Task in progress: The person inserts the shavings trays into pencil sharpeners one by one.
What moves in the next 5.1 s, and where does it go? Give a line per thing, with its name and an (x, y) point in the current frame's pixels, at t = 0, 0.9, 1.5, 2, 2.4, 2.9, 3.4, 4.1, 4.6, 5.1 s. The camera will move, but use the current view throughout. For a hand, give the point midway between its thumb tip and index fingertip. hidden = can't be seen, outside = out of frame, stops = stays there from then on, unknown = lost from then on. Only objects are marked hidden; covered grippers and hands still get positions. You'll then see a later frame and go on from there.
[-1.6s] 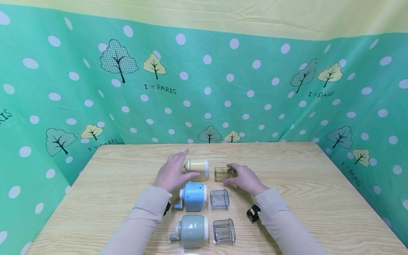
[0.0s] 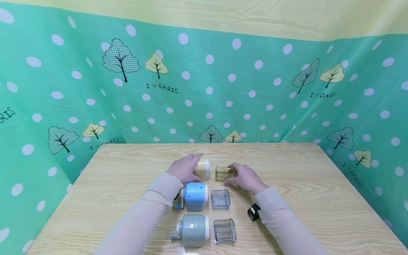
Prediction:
clear yellow shavings tray: (224, 174) (224, 174) (223, 174) (219, 174) (217, 174) (214, 173) (214, 174) stops
right hand: (224, 176) (224, 176) (223, 174) (219, 174) (216, 175) (214, 175) (212, 174) (210, 174) stops

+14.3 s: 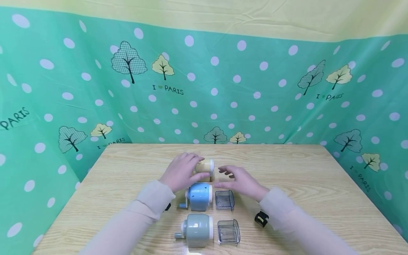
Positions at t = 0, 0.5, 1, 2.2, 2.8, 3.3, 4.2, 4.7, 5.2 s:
left hand: (204, 167) (205, 179) (205, 186) (204, 193) (203, 196) stops
right hand: (214, 178) (219, 189) (221, 198) (224, 202) stops

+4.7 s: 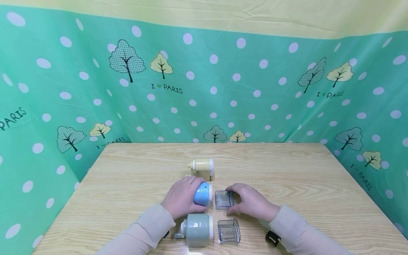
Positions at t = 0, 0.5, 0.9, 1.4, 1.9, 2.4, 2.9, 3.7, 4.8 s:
clear blue shavings tray: (224, 200) (224, 200) (224, 200) (223, 200) (221, 200) (220, 200) (219, 200) (217, 200) (215, 199)

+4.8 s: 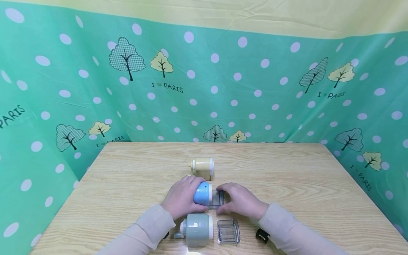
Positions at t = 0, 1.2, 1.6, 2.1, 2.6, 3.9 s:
right hand: (214, 203) (210, 202) (209, 202) (208, 202) (206, 202) (203, 201)

